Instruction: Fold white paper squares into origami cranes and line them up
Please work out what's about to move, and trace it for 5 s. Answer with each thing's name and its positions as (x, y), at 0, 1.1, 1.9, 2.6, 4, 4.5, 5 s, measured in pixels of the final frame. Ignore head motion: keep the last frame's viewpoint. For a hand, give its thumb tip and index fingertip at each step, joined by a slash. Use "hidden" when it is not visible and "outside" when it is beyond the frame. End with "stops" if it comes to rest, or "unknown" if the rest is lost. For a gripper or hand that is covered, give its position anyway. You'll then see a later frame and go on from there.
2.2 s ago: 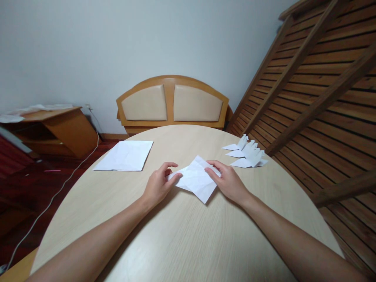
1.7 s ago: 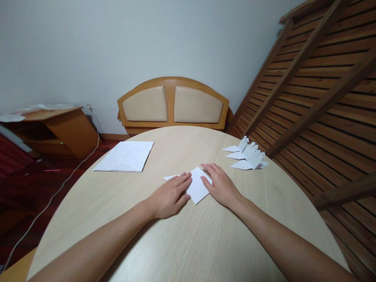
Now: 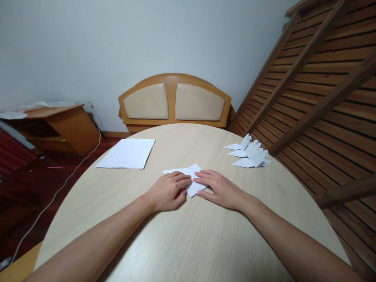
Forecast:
partly folded white origami paper: (191, 179) (190, 176) (190, 171) (193, 178) (196, 182) stops
left hand: (185, 191)/(195, 183) (183, 183)/(186, 177) (187, 187)/(193, 184) (187, 188)/(189, 181) (188, 207)/(195, 185) (189, 200)/(197, 186) (189, 203)/(198, 181)
right hand: (198, 193)/(191, 181) (201, 182)/(193, 178) (196, 206)/(193, 176) (201, 208)/(190, 201) (210, 187)/(201, 189) (205, 187)/(202, 188) (200, 183)/(197, 174)

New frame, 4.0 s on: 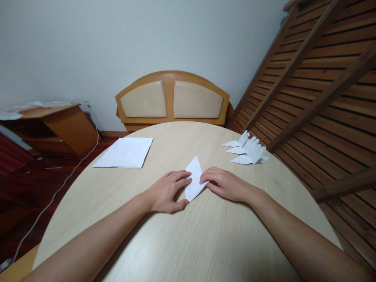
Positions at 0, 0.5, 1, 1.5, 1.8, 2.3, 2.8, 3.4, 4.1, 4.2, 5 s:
left hand: (186, 203)/(193, 181) (187, 197)/(195, 183) (188, 200)/(196, 177) (185, 195)/(198, 184) (186, 195)/(199, 184) (185, 196)/(198, 184) (186, 196)/(198, 181) (190, 196)/(197, 179) (189, 192)/(197, 174) (190, 191)/(196, 173) (188, 187)/(190, 167)
right hand: (208, 183)/(199, 185) (203, 183)/(200, 185) (199, 179)/(195, 171) (195, 188)/(194, 171) (189, 200)/(189, 171) (196, 186)/(192, 169) (197, 185)/(194, 168) (197, 183)/(192, 171) (190, 196)/(188, 171) (191, 189)/(190, 172) (195, 185)/(193, 174)

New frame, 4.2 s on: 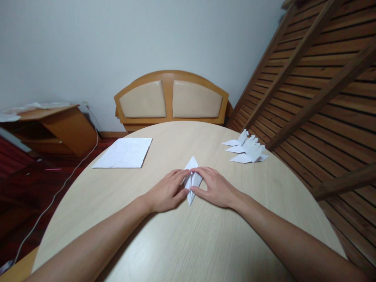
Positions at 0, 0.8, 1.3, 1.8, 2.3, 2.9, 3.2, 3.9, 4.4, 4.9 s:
partly folded white origami paper: (192, 179) (192, 180) (191, 181) (193, 182) (193, 186) (195, 188) (194, 190) (193, 193) (193, 194) (197, 188)
left hand: (189, 190)/(195, 172) (187, 187)/(189, 167) (182, 188)/(191, 175) (179, 186)/(185, 184) (181, 183)/(182, 182) (183, 180)/(184, 176) (184, 178)/(180, 177) (184, 180)/(182, 179) (184, 177)/(189, 178) (185, 178)/(187, 171)
right hand: (190, 188)/(189, 172) (194, 184)/(192, 173) (198, 185)/(192, 173) (205, 189)/(196, 182) (202, 184)/(195, 181) (198, 174)/(193, 170) (196, 176)/(195, 179) (194, 178)/(190, 176) (194, 179)/(190, 175) (199, 178)/(196, 175)

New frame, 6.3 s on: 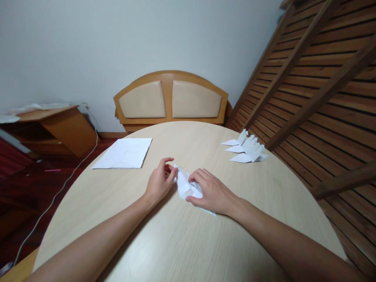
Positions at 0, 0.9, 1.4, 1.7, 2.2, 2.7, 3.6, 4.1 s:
partly folded white origami paper: (190, 189) (191, 181) (189, 177) stops
left hand: (177, 168)/(175, 161) (188, 188)/(193, 173) (180, 182)/(178, 166) (188, 193)/(193, 175) (187, 189)/(193, 175) (187, 190)/(195, 177) (186, 184)/(188, 176) (182, 181)/(184, 180)
right hand: (189, 199)/(189, 184) (187, 195)/(186, 172) (191, 201)/(189, 172) (194, 199)/(188, 172) (193, 199)/(190, 172) (191, 193)/(189, 171) (195, 181)/(195, 184) (198, 176)/(192, 177)

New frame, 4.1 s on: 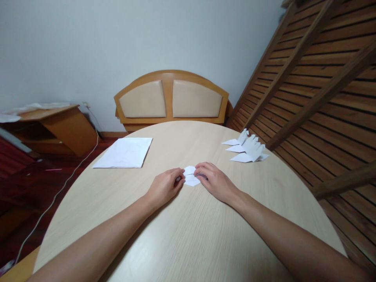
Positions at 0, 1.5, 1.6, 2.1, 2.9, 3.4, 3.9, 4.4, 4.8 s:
partly folded white origami paper: (190, 176) (198, 180) (198, 180) (194, 176) (194, 173) (194, 174) (194, 175) (195, 175) (194, 179)
left hand: (183, 180)/(185, 180) (187, 198)/(201, 184) (187, 198)/(201, 184) (187, 192)/(196, 180) (188, 191)/(194, 177) (187, 188)/(193, 176) (188, 190)/(194, 178) (187, 189)/(193, 179) (190, 192)/(197, 184)
right hand: (199, 176)/(193, 176) (200, 174)/(194, 169) (201, 173)/(194, 169) (195, 183)/(188, 175) (192, 194)/(195, 170) (206, 182)/(195, 175) (207, 179)/(197, 176) (206, 177)/(201, 176) (201, 183)/(196, 180)

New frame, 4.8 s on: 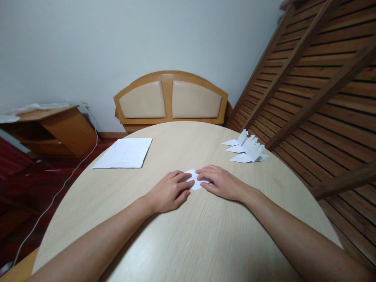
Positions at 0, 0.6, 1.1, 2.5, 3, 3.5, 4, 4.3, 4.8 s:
left hand: (189, 192)/(197, 185) (188, 190)/(192, 190) (187, 183)/(189, 182) (184, 186)/(190, 182) (190, 186)/(188, 187) (186, 183)/(190, 179) (190, 183)/(191, 182) (185, 177)/(187, 177) (184, 175)/(186, 177)
right hand: (201, 183)/(196, 181) (203, 187)/(198, 188) (199, 180)/(196, 182) (196, 184)/(196, 185) (196, 186)/(196, 186) (197, 181)/(194, 179) (195, 183)/(191, 183) (199, 179)/(190, 175) (200, 191)/(195, 179)

